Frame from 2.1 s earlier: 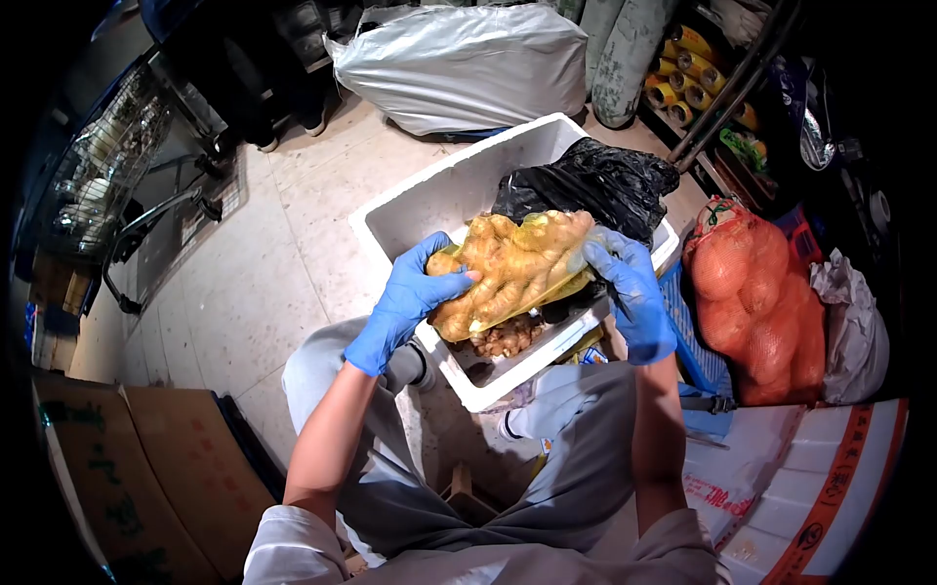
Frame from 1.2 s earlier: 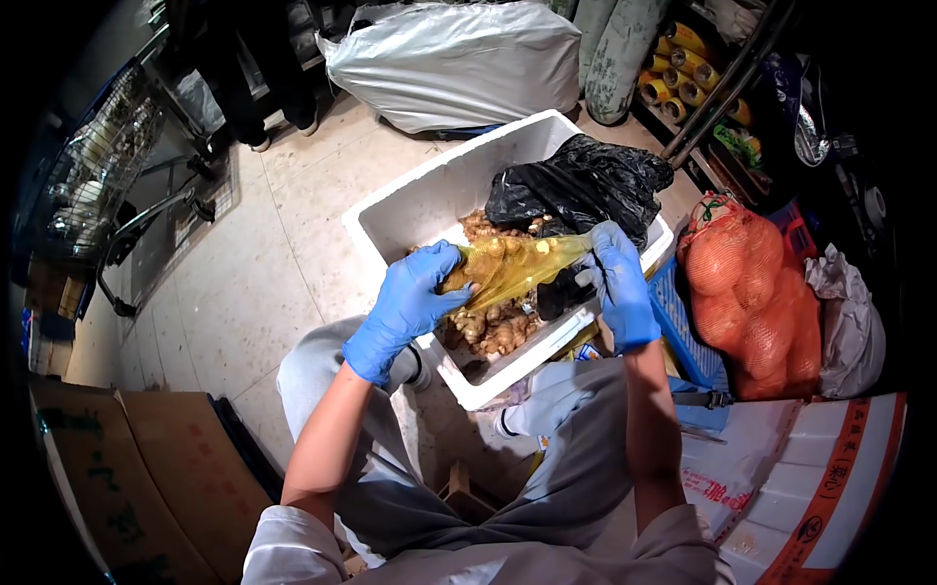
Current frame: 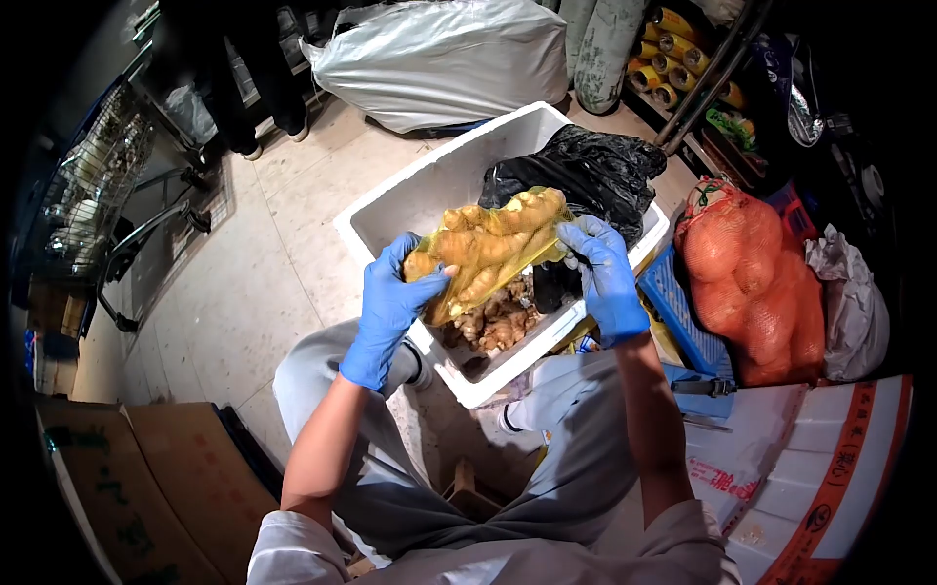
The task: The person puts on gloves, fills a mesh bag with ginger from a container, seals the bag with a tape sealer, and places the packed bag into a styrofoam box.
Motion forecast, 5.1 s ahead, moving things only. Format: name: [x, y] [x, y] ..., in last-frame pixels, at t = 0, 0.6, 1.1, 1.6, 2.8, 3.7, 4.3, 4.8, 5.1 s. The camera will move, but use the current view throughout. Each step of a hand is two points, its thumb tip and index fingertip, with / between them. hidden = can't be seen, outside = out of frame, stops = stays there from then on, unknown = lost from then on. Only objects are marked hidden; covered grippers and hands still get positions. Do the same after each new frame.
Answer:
yellow mesh bag of ginger: [486, 250] [479, 230] [492, 236] [480, 228] [495, 236] [514, 239] [522, 259] [503, 291] [492, 309]
left hand: [449, 272]/[426, 257] [427, 253]/[448, 242] [435, 251]/[458, 235] [439, 272]/[459, 252] [453, 275]/[464, 243] [444, 265]/[444, 237] [473, 280]/[456, 260] [458, 311]/[441, 281] [462, 323]/[446, 296]
right hand: [565, 226]/[565, 233] [634, 202]/[616, 199] [545, 234]/[545, 234] [501, 291]/[521, 236] [515, 320]/[534, 292] [608, 243]/[615, 230] [627, 220]/[622, 216] [566, 257]/[571, 223] [519, 292]/[518, 277]

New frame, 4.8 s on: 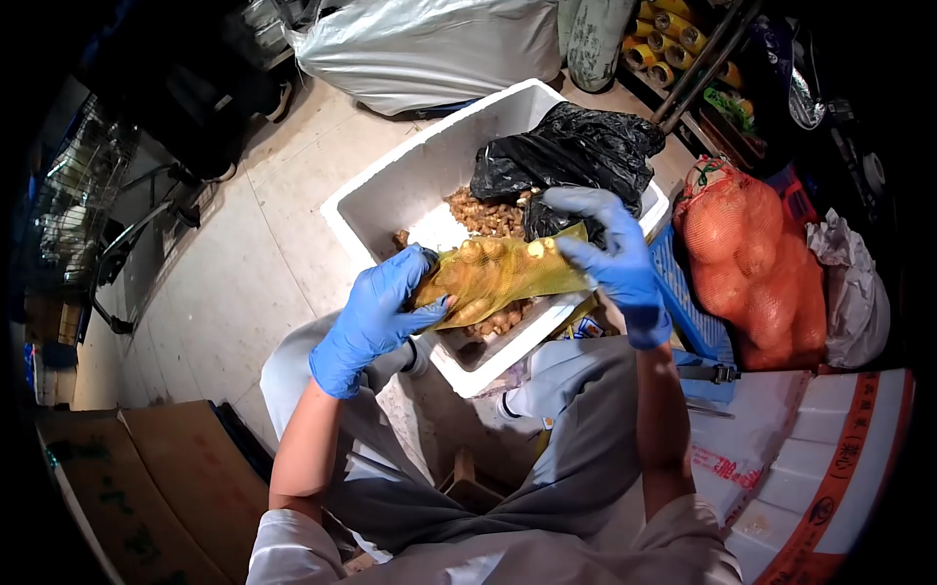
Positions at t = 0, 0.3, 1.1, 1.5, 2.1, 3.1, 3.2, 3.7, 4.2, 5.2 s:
yellow mesh bag of ginger: [495, 278] [484, 297] [487, 298] [488, 300] [480, 333] [475, 322] [479, 318] [499, 325] [508, 318] [482, 282]
left hand: [447, 301]/[428, 269] [452, 313]/[434, 284] [451, 312]/[436, 281] [452, 317]/[433, 283] [442, 336]/[428, 299] [445, 323]/[432, 287] [445, 320]/[431, 285] [445, 329]/[437, 290] [460, 322]/[450, 277] [434, 289]/[412, 263]
right hand: [563, 240]/[567, 203] [513, 278]/[511, 262] [528, 277]/[523, 262] [525, 281]/[521, 270] [519, 309]/[517, 296] [525, 292]/[529, 286] [529, 278]/[534, 277] [573, 258]/[564, 248] [582, 231]/[575, 219] [560, 227]/[555, 217]

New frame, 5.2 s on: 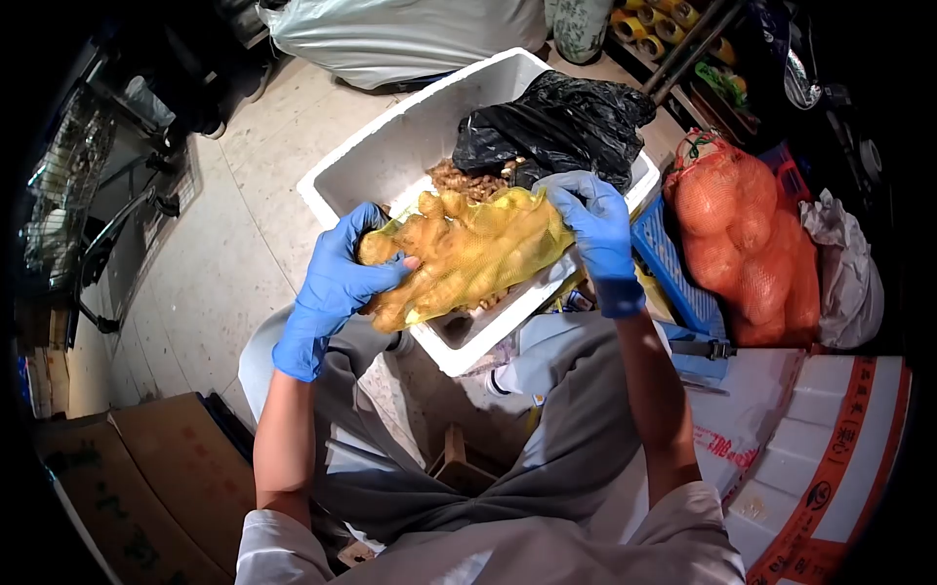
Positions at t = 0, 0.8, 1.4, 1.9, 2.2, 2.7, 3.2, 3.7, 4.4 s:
yellow mesh bag of ginger: [466, 254] [452, 211] [478, 221] [529, 244] [495, 220] [480, 223] [500, 226] [506, 211] [517, 202]
left hand: [414, 263]/[390, 236] [377, 237]/[353, 215] [390, 237]/[372, 217] [463, 280]/[493, 265] [415, 216]/[430, 219] [468, 254]/[449, 230] [454, 251]/[425, 246] [494, 302]/[481, 256] [418, 209]/[415, 209]
right hand: [550, 194]/[544, 183] [638, 158]/[587, 149] [649, 183]/[632, 170] [539, 221]/[507, 203] [546, 193]/[506, 177] [535, 198]/[493, 193] [545, 197]/[520, 187] [534, 201]/[516, 184] [578, 185]/[560, 168]

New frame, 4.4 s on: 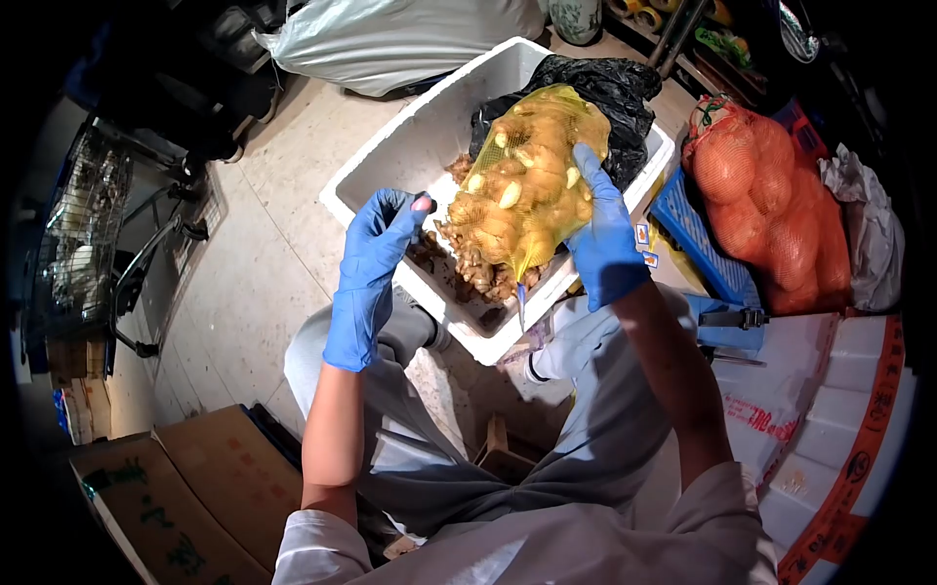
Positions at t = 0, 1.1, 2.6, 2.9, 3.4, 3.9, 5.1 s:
yellow mesh bag of ginger: [527, 186] [509, 199] [441, 248] [446, 246] [457, 228] [666, 251] [704, 355]
left hand: [430, 203]/[428, 203] [422, 219]/[420, 211] [389, 217]/[381, 191] [275, 201]/[296, 181] [260, 219]/[284, 147] [505, 31]/outside [704, 310]/[760, 295]
right hand: [583, 162]/[566, 147] [565, 157]/[530, 150] [482, 283]/[476, 228] [484, 275]/[481, 223] [497, 263]/[498, 209] [668, 310]/[690, 258] [670, 358]/[705, 338]

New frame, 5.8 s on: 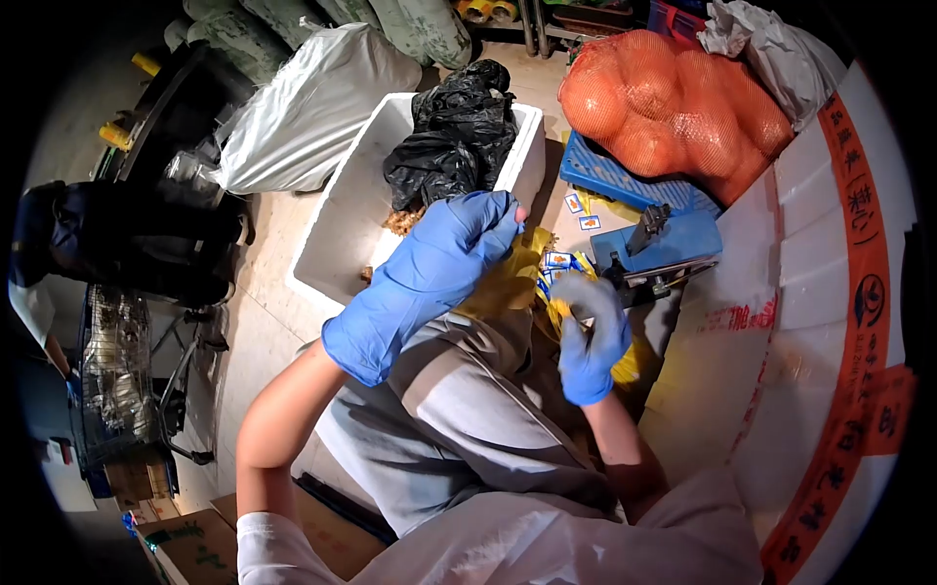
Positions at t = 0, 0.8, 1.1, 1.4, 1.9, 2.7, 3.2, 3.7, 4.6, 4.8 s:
yellow mesh bag of ginger: [505, 281] [564, 286] [585, 320] [619, 299] [590, 282] [582, 278] [581, 284] [584, 280] [612, 355] [611, 362]
blue bag sealer with lever: [656, 250] [656, 250] [656, 250] [656, 250] [656, 250] [666, 242] [660, 273] [663, 250] [653, 254] [653, 254]
left hand: [520, 216]/[503, 232] [555, 278]/[542, 286] [589, 309]/[582, 311] [608, 289]/[612, 283] [611, 244]/[603, 242] [612, 248]/[607, 246] [610, 251]/[610, 247] [614, 251]/[612, 244] [622, 326]/[628, 326] [669, 300]/[670, 302]
right hand: [559, 316]/[569, 278] [553, 297]/[580, 260] [572, 320]/[595, 303] [603, 293]/[639, 292] [599, 283]/[604, 284] [576, 292]/[575, 285] [510, 320]/[509, 319] [552, 303]/[552, 299] [594, 364]/[623, 333] [598, 356]/[623, 316]

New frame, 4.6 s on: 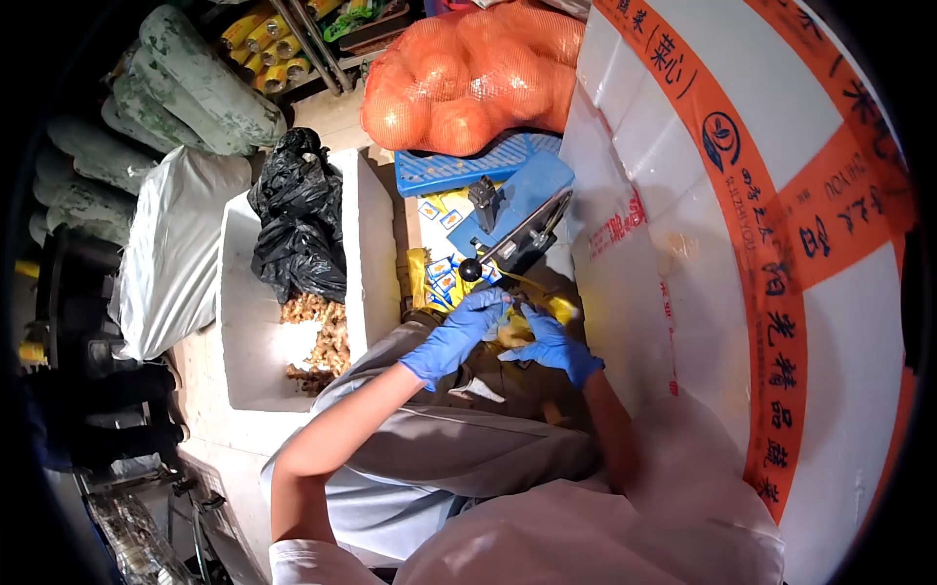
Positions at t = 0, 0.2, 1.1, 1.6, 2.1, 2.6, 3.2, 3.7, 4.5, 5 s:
yellow mesh bag of ginger: [512, 331] [488, 349] hidden hidden hidden hidden hidden hidden hidden hidden
empty yellow mesh bag with label: hidden hidden hidden hidden hidden hidden hidden [480, 292] [201, 258] [220, 355]
left hand: [501, 303]/[508, 300] [489, 276]/[497, 275] unknown
right hand: [503, 346]/[517, 304] [483, 346]/[490, 298] unknown

